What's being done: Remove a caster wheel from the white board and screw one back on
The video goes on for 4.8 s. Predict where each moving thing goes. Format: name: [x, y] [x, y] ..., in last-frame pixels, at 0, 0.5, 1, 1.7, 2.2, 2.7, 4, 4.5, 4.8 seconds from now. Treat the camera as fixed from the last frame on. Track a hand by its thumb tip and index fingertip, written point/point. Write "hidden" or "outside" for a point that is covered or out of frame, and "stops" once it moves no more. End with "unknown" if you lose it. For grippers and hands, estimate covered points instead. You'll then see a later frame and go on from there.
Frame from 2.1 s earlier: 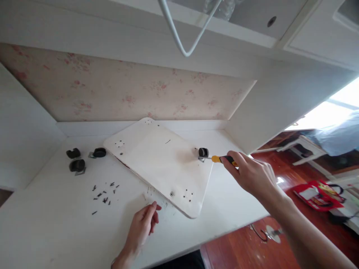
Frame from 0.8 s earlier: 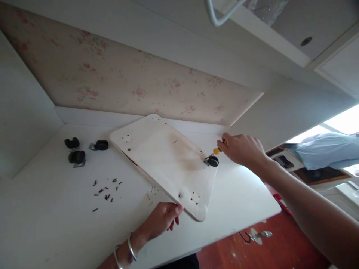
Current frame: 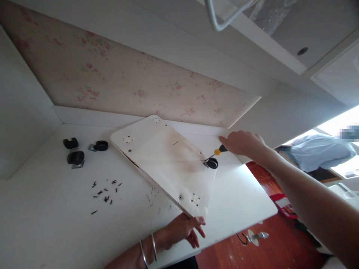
left hand: [204, 219]/[205, 228] [202, 223]/[203, 231] [202, 223]/[202, 232] [202, 223]/[203, 233] [202, 223]/[202, 233] [200, 224]/[201, 233] stops

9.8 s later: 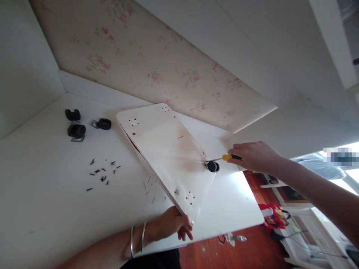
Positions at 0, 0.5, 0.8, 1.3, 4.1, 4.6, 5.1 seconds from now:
right hand: [229, 157]/[230, 154] [229, 149]/[239, 154] [227, 151]/[236, 151] [238, 153]/[233, 147] [239, 151]/[238, 147] [237, 146]/[238, 147] [239, 146]/[236, 146]

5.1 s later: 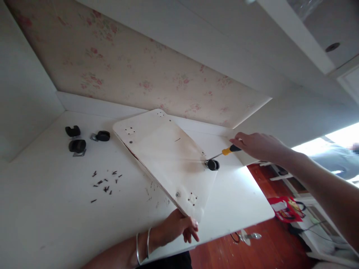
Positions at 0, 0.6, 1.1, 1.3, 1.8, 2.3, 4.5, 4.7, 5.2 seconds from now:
right hand: [234, 142]/[232, 142] [232, 143]/[229, 143] [230, 139]/[236, 141] [231, 148]/[230, 144] [231, 145]/[229, 143] [233, 143]/[228, 139] stops

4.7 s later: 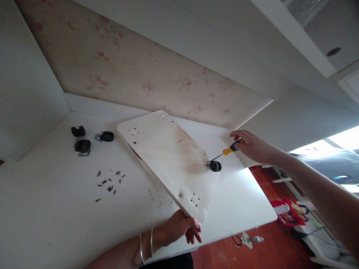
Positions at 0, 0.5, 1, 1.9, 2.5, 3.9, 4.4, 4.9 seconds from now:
yellow and black screwdriver: [232, 149] [232, 148] [234, 151] [237, 149] [212, 157] hidden hidden [193, 211]
small dark screw: hidden hidden hidden [211, 161] [168, 148] [136, 185] [98, 188] hidden
left hand: [198, 226]/[199, 234] [198, 227]/[200, 234] [199, 227]/[200, 235] [198, 227]/[200, 234] [197, 222]/[195, 238] [136, 185]/[138, 186] [99, 191]/[98, 201] [92, 192]/[92, 197]
right hand: [234, 142]/[229, 137] [234, 142]/[230, 138] [238, 147]/[234, 142] [243, 146]/[240, 142] [223, 157]/[223, 153] unknown

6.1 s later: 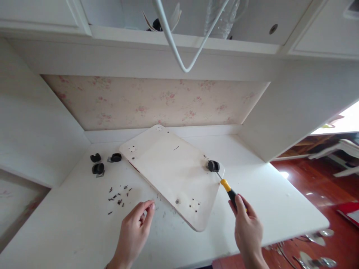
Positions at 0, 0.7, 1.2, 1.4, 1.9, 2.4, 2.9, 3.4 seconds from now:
yellow and black screwdriver: [229, 191] [209, 188] [194, 196] [189, 200] [214, 203] [228, 207] [232, 204] [228, 203]
black caster wheel: [213, 166] [192, 165] [180, 170] [173, 174] [176, 171] [173, 174] [171, 176] [169, 178]
left hand: [154, 207]/[155, 207] [157, 210]/[158, 207] [177, 221]/[178, 221] [181, 218]/[183, 219] [185, 179]/[184, 176] [182, 178]/[182, 174] [181, 178]/[182, 176] [179, 179]/[180, 177]
right hand: [238, 196]/[236, 195] [213, 193]/[213, 188] [195, 205]/[196, 199] [191, 210]/[192, 203] [222, 208]/[220, 205] [238, 214]/[233, 210] [243, 210]/[236, 207] [238, 209]/[232, 205]

